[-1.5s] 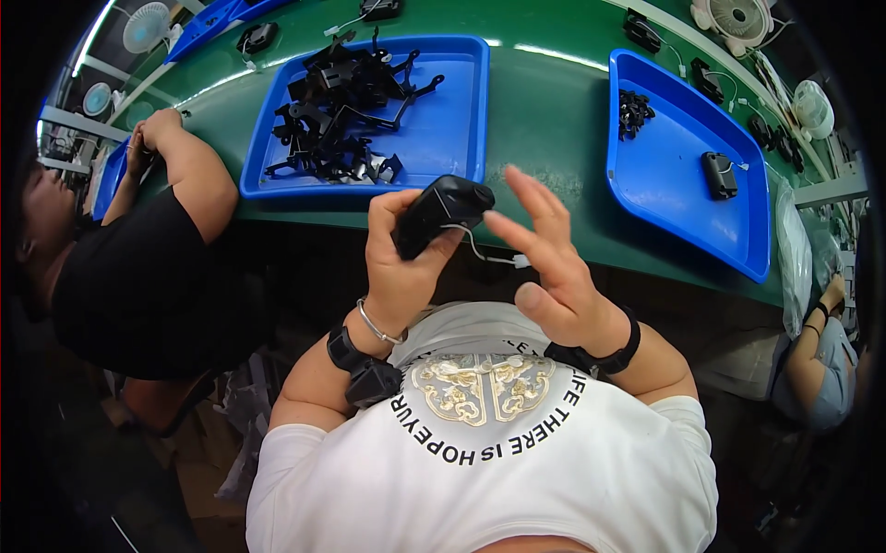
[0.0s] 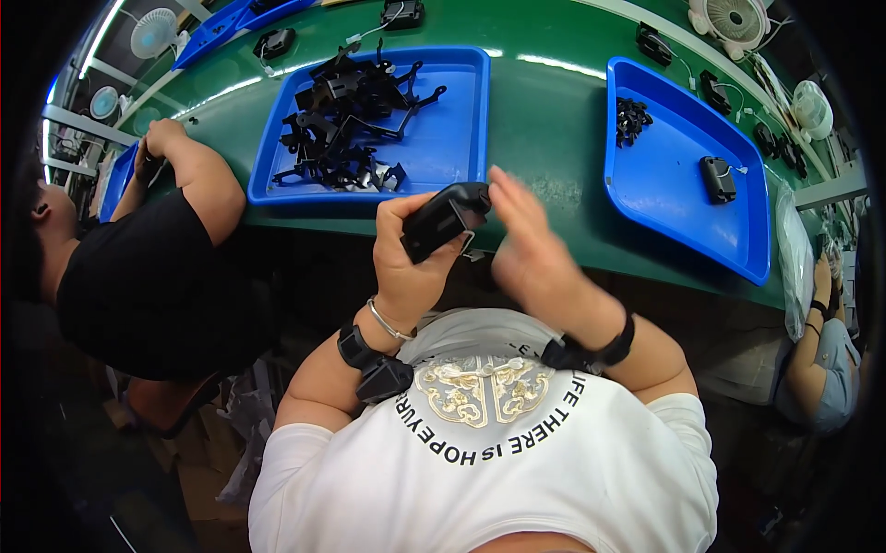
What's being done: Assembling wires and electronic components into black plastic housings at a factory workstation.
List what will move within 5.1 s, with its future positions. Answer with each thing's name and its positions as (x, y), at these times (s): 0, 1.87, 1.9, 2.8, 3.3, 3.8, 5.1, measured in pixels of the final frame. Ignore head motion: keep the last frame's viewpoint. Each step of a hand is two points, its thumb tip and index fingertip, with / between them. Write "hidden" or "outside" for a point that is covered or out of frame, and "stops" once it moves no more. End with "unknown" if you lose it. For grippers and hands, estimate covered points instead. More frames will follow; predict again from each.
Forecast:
black housing with bracket and white wire: (446, 221) (491, 232) (491, 233) (493, 230) (497, 225) (562, 37) (595, 24)
left hand: (460, 231)/(431, 201) (444, 215)/(467, 196) (446, 217)/(467, 197) (451, 212)/(466, 190) (454, 209)/(469, 181) (506, 255)/(527, 221) (495, 270)/(513, 253)
right hand: (514, 260)/(498, 189) (528, 235)/(520, 191) (528, 235)/(520, 191) (535, 225)/(522, 192) (544, 220)/(535, 182) (587, 19)/(571, 27) (621, 196)/(634, 203)

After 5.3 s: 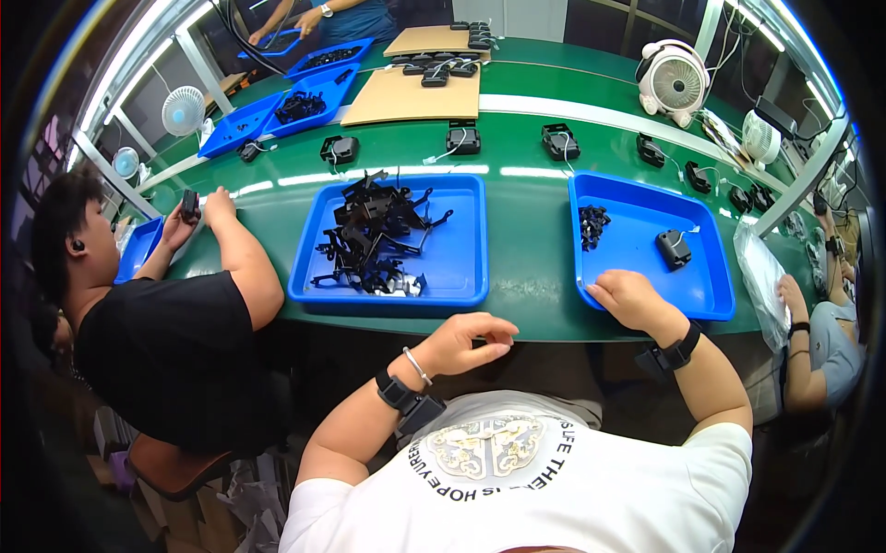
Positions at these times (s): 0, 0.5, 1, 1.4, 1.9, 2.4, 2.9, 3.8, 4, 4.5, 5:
brown cardboard sheet: (415, 93) (415, 93) (409, 96) (414, 94) (425, 108) (428, 111) (434, 102) (491, 125) (502, 127) (618, 214) (658, 258)
black housing with white wire: (462, 68) (462, 68) (460, 65) (458, 65) (461, 74) (465, 70) (473, 54) (533, 79) (547, 85) (678, 162) (710, 227)
black housing with white wire: (413, 68) (413, 68) (410, 64) (408, 66) (409, 74) (411, 74) (415, 58) (454, 79) (467, 85) (600, 150) (651, 208)
black housing with white wire: (438, 65) (438, 65) (434, 64) (432, 64) (434, 73) (436, 73) (443, 57) (493, 80) (507, 86) (644, 159) (685, 221)
black housing with white wire: (433, 79) (433, 79) (432, 76) (433, 75) (435, 84) (441, 84) (448, 70) (506, 101) (522, 108) (664, 195) (695, 258)
left hand: (502, 348)/(515, 332) (423, 123)/(425, 120) (350, 105)/(343, 110) (352, 110)/(339, 119) (360, 110)/(351, 122) (363, 115)/(358, 121) (368, 103)/(364, 106) (404, 119)/(403, 123) (418, 120)/(417, 123) (545, 196)/(544, 202) (610, 250)/(610, 254)
right hand: (591, 291)/(604, 294) (526, 89)/(532, 97) (472, 100)/(477, 106) (469, 98)/(476, 106) (486, 99)/(492, 110) (487, 95)/(496, 100) (500, 85)/(507, 90) (572, 107)/(572, 116) (585, 112)/(586, 121) (712, 202)/(709, 205) (731, 271)/(729, 273)

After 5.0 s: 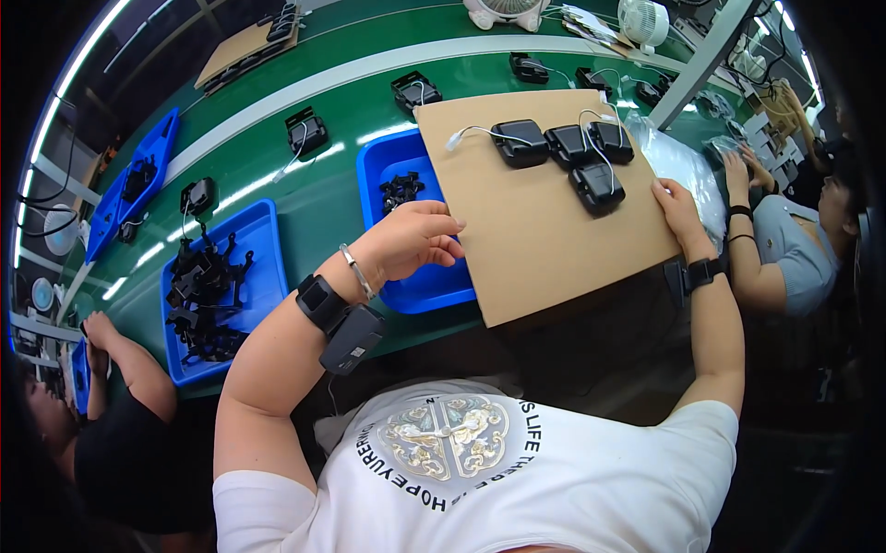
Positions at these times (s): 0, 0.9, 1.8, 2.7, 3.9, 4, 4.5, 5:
brown cardboard sheet: (547, 200) (532, 186) stops
black housing with white wire: (611, 141) (604, 142) (334, 349) (259, 397) (259, 353) (260, 354) (271, 349) (226, 344)
black U-shaped metal bracket: hidden hidden hidden (245, 273) (283, 345) (286, 346) (299, 343) (255, 355)
left hand: (463, 226)/(470, 226) (440, 331)/(469, 287) (325, 380)/(360, 314) (240, 402)/(262, 378) (248, 362)/(256, 344) (248, 361)/(257, 345) (247, 347)/(265, 336) (217, 346)/(221, 325)
right hand: (653, 184)/(650, 185) (621, 162)/(602, 124) (367, 354)/(289, 323) (264, 276)/(253, 257) (280, 348)/(285, 348) (284, 348)/(284, 342) (296, 348)/(296, 346) (257, 366)/(259, 352)

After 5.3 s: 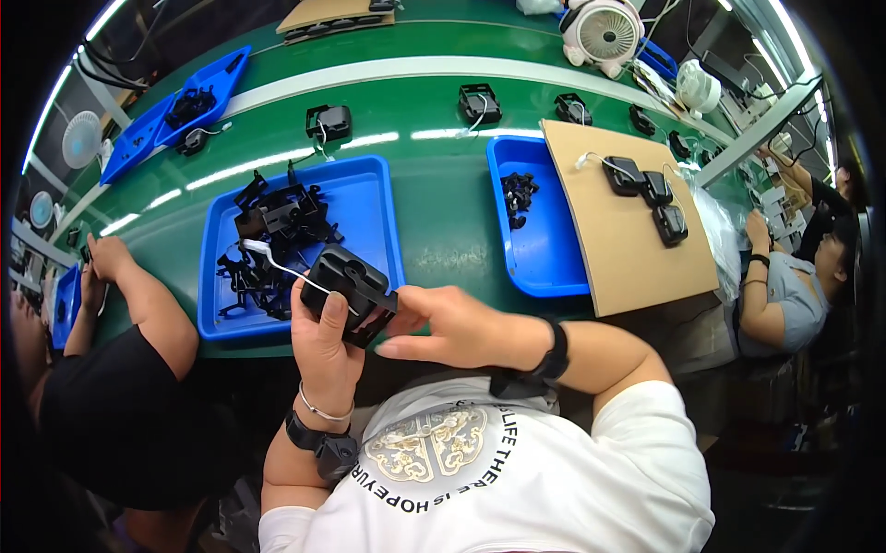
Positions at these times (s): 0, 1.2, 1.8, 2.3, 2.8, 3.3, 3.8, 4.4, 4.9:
black housing with white wire: (346, 290) (350, 324) (372, 317) (376, 332) (378, 325) (380, 328) (376, 318) stops
black U-shaped metal bracket: (375, 319) (369, 355) (391, 352) (396, 367) (392, 355) (402, 356) (401, 342) stops
small black thumb screw: hidden hidden (439, 296) (411, 318) (410, 316) (412, 314) (414, 312) (410, 310) (408, 307)
left hand: (335, 293)/(328, 268) (345, 330)/(332, 292) (371, 320)/(353, 290) (384, 335)/(363, 306) (390, 330)/(370, 299) (389, 342)/(371, 307) (388, 332)/(363, 298) stops
right hand: (391, 347)/(395, 321) (522, 157)/(517, 143) (445, 308)/(437, 289) (422, 331)/(415, 309) (419, 326)/(419, 310) (404, 320)/(417, 315) (417, 317)/(425, 310) (409, 316)/(418, 310) (406, 316)/(420, 302)

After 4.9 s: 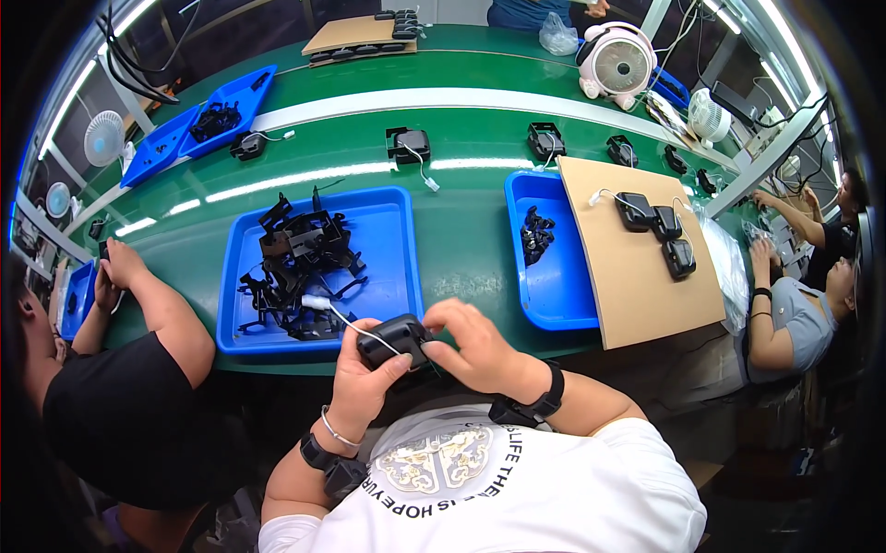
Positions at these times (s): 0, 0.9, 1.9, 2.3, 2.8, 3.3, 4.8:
black housing with white wire: (392, 344) (426, 365) (388, 336) (379, 331) (378, 329) (375, 326) (389, 329)
black U-shaped metal bracket: (415, 373) (452, 393) (422, 342) (413, 336) (414, 340) (412, 331) (424, 352)
left hand: (408, 358)/(384, 325) (438, 377)/(422, 342) (410, 348)/(368, 312) (402, 342)/(361, 314) (403, 341)/(361, 316) (396, 337)/(354, 314) (401, 338)/(371, 309)
right hand: (426, 345)/(439, 332) (431, 333)/(430, 329) (438, 353)/(422, 320) (433, 361)/(408, 321) (439, 358)/(409, 309) (428, 368)/(396, 322) (444, 352)/(427, 304)

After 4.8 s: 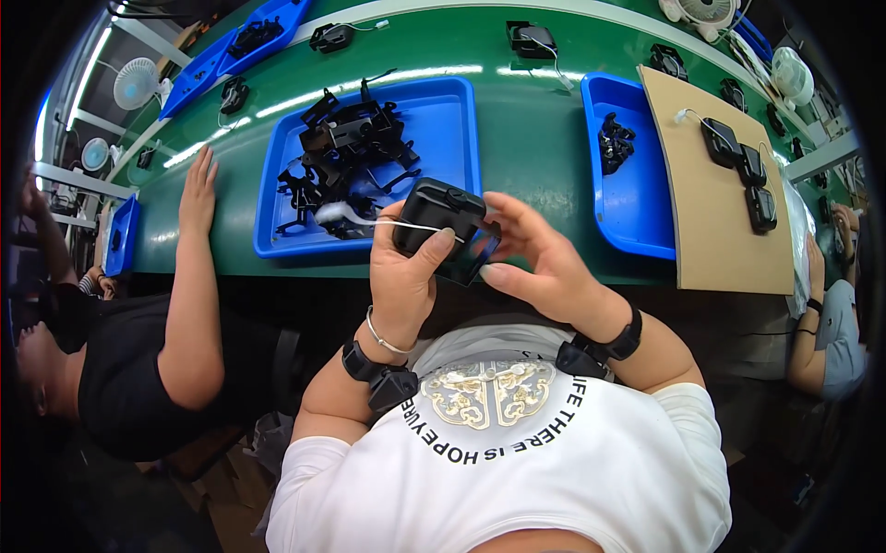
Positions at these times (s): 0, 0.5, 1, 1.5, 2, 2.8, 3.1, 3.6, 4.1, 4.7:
black housing with white wire: (439, 225) (468, 276) (484, 306) (459, 259) (475, 260) (490, 248) (478, 240) (479, 241) (478, 249) (490, 260)
black U-shaped metal bracket: (476, 256) (510, 309) (508, 337) (442, 211) (457, 214) (486, 213) (473, 206) (477, 210) (477, 223) (490, 248)
small black thumb screw: hidden hidden hidden hidden (535, 262) (529, 246) (526, 240) (526, 235) hidden hidden
left hand: (451, 236)/(420, 202) (475, 307)/(464, 237) (480, 337)/(494, 261) (448, 265)/(458, 224) (471, 262)/(462, 222) (503, 265)/(479, 203) (494, 256)/(464, 200) (496, 260)/(464, 204) (494, 272)/(466, 216) (501, 280)/(480, 226)
right hand: (500, 257)/(484, 200) (508, 276)/(489, 238) (614, 179)/(610, 167) (632, 171)/(631, 162) (529, 285)/(536, 255) (520, 257)/(536, 248) (535, 245)/(539, 238) (521, 241)/(532, 236) (533, 229)/(521, 207) (533, 229)/(519, 229)

